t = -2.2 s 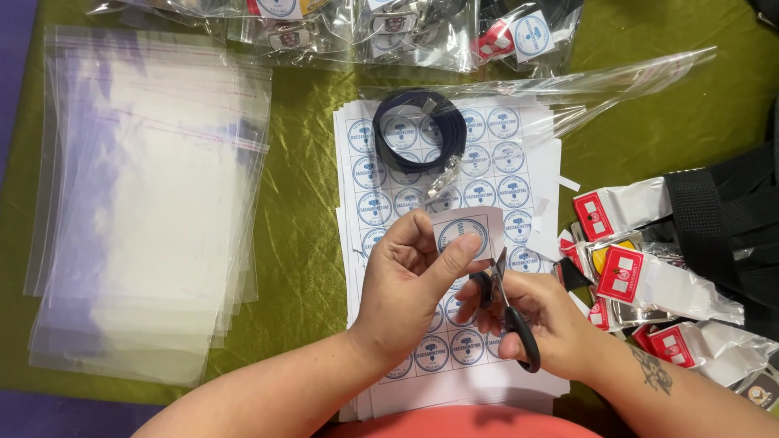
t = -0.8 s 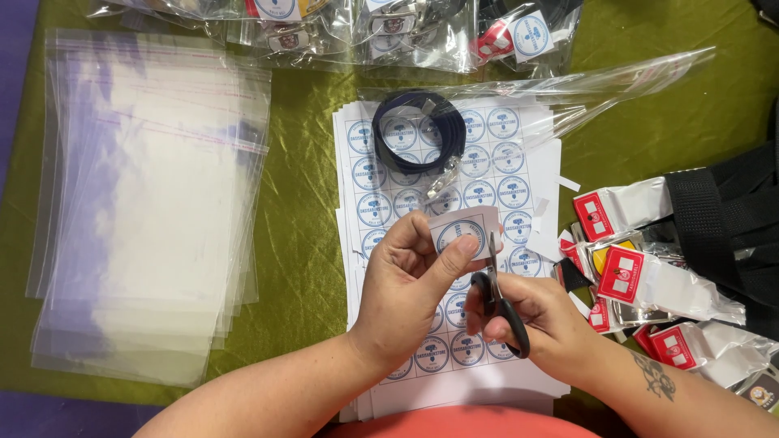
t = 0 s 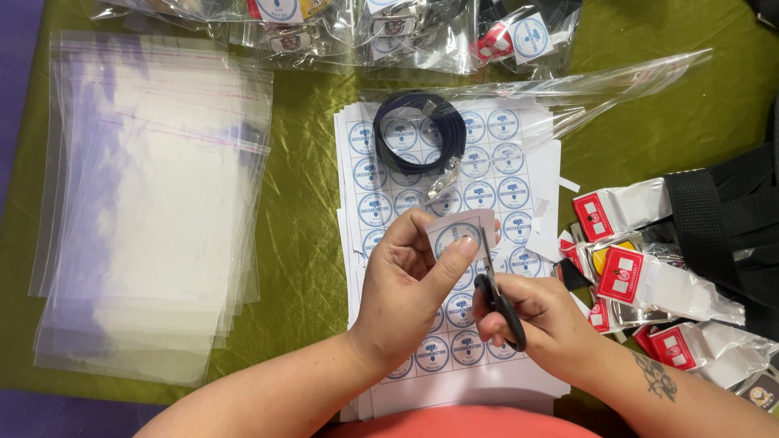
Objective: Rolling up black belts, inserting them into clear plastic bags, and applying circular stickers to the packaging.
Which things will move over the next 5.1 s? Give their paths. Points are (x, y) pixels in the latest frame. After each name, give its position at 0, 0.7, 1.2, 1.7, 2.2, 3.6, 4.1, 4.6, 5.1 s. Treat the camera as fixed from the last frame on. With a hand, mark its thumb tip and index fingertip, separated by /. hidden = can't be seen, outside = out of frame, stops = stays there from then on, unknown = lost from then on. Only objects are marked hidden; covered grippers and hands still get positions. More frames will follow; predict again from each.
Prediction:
cut-out round logo sticker: (459, 238) (456, 244) (461, 247) (467, 252) (468, 255) (464, 232) (471, 239) (471, 239) (464, 242)
left hand: (468, 243)/(445, 249) (453, 235)/(444, 239) (462, 242)/(446, 250) (469, 248)/(455, 255) (473, 250)/(459, 254) (477, 247)/(447, 258) (483, 254)/(448, 264) (486, 256)/(451, 263) (475, 247)/(457, 236)
right hand: (481, 320)/(482, 323) (476, 320)/(484, 323) (481, 325)/(483, 321) (485, 323)/(484, 321) (485, 319)/(486, 320) (498, 342)/(479, 319) (503, 339)/(480, 317) (501, 335)/(482, 317) (491, 330)/(484, 322)

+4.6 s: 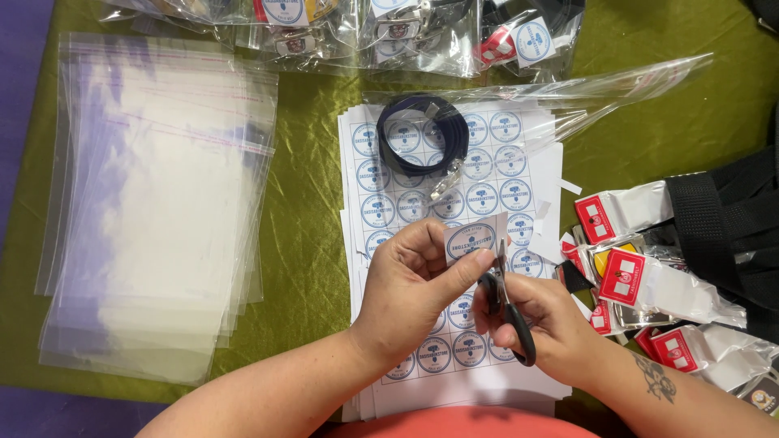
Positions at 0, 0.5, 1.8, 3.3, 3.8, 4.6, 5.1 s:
black-handled scissors: (505, 302) (498, 299) (497, 295) (503, 288) (491, 266) (486, 272) (486, 272)
cut-out round logo sticker: (473, 241) (466, 244) (463, 249) (470, 254) (440, 220) (517, 240) (685, 101)
left hand: (488, 258)/(453, 265) (477, 249)/(459, 238) (477, 250)/(454, 259) (488, 256)/(472, 262) (415, 211)/(454, 202) (488, 251)/(517, 226) (418, 189)/(394, 123)
right hand: (503, 336)/(483, 319) (493, 331)/(486, 324) (487, 326)/(489, 324) (490, 314)/(494, 318) (502, 290)/(510, 260) (508, 264)/(519, 260) (720, 108)/(722, 93)

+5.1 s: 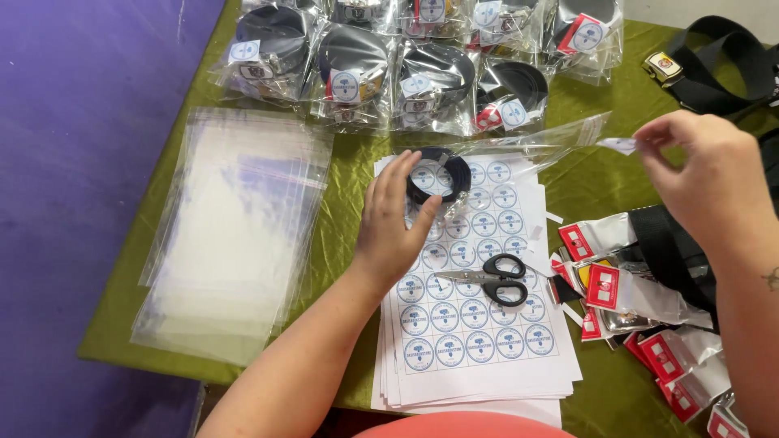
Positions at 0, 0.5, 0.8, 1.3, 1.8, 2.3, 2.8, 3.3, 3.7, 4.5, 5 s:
cut-out round logo sticker: (618, 145) (595, 132) (589, 143) (562, 189) (510, 203) (458, 196) (441, 209) (433, 211) (435, 210) (467, 233) (474, 234)
clear bag with rolled black belt: (439, 178) (440, 177) (441, 178) (441, 183) (443, 182) (442, 182) (444, 181) (444, 180) (447, 185) (443, 210) (443, 209)
left hand: (438, 199)/(420, 158) (441, 207)/(413, 160) (440, 210)/(415, 161) (425, 216)/(420, 154) (437, 226)/(423, 152) (439, 232)/(425, 157) (438, 233)/(429, 159) (439, 231)/(433, 163) (445, 231)/(430, 171) (413, 167)/(411, 168) (414, 169)/(415, 174)
right hand: (644, 150)/(642, 140) (596, 137)/(600, 138) (591, 143)/(599, 137) (587, 193)/(571, 181) (528, 209)/(511, 204) (472, 200)/(468, 207) (456, 203)/(455, 218) (448, 216)/(455, 219) (569, 161)/(554, 164) (514, 201)/(512, 206) (516, 197)/(515, 200)

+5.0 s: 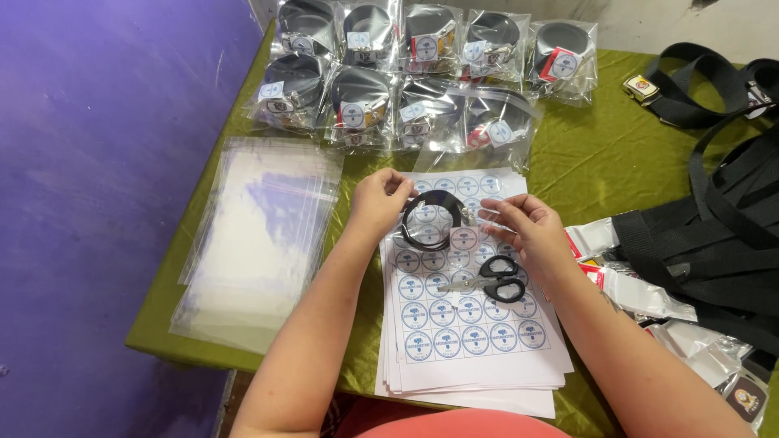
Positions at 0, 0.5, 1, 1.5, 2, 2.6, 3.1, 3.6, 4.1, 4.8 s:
cut-out round logo sticker: (464, 238) (479, 250) (476, 248) (469, 236) (465, 241) (468, 257) (459, 226) (452, 243) (462, 242) (487, 117)
clear bag with rolled black belt: (438, 219) (446, 235) (446, 230) (444, 217) (439, 219) (438, 234) (445, 199) (456, 209) (465, 210) (497, 105)
left hand: (409, 183)/(410, 188) (409, 195)/(412, 199) (416, 195)/(414, 204) (408, 190)/(406, 197) (399, 185)/(392, 204) (401, 188)/(397, 197) (418, 197)/(423, 183) (431, 206)/(431, 202) (431, 207)/(419, 185) (423, 202)/(418, 187)
right hand: (497, 203)/(498, 207) (513, 201)/(515, 200) (512, 206)/(524, 190) (519, 202)/(538, 194) (515, 205)/(515, 192) (518, 204)/(508, 205) (533, 201)/(524, 199) (488, 233)/(481, 215) (491, 228)/(487, 213) (514, 107)/(521, 110)

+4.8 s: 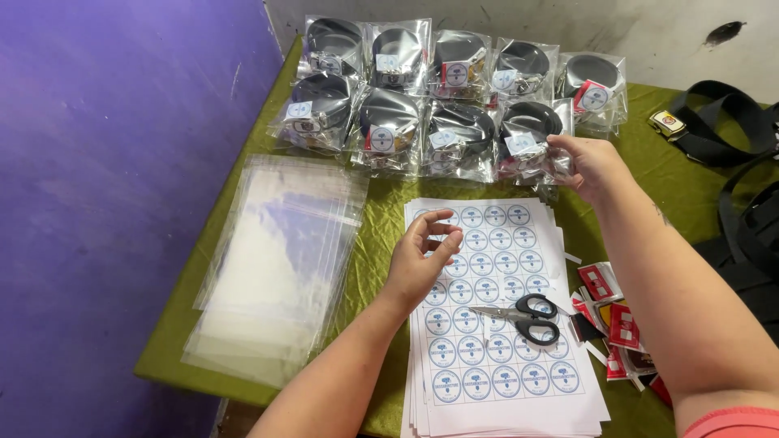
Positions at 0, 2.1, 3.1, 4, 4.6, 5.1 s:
black belt with yellow buckle: hidden (745, 250) (771, 201) (527, 244) (562, 226) (518, 249)
left hand: (461, 234)/(452, 216) (454, 242)/(456, 232) (468, 248)/(467, 236) (369, 200)/(371, 208) (479, 263)/(461, 260) (481, 254)/(466, 214)
right hand: (548, 136)/(554, 139) (753, 259)/(766, 251) (756, 217)/(765, 205) (652, 290)/(665, 306) (636, 222)/(617, 224) (490, 269)/(482, 264)

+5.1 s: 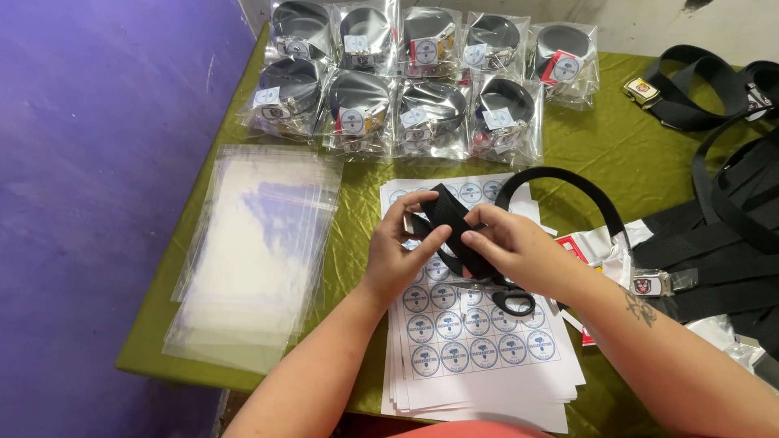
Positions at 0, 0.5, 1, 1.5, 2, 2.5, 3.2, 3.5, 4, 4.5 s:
black belt with yellow buckle: (487, 225) (486, 219) (540, 162) (538, 201) (438, 146) (443, 166) (442, 172) (433, 170) (418, 187) (447, 184)
left hand: (450, 232)/(434, 192) (371, 191)/(352, 177) (388, 195)/(374, 180) (438, 226)/(411, 184) (461, 243)/(456, 239) (462, 246)/(450, 246) (457, 238)/(444, 240) (458, 241)/(454, 239) (454, 236)/(453, 236) (462, 238)/(451, 249)
right hand: (460, 247)/(453, 242) (570, 242)/(574, 262) outside (562, 172)/(546, 153) (483, 262)/(475, 233) (481, 292)/(475, 278) (485, 289)/(476, 272) (490, 286)/(487, 262) (500, 229)/(494, 218) (482, 265)/(483, 258)

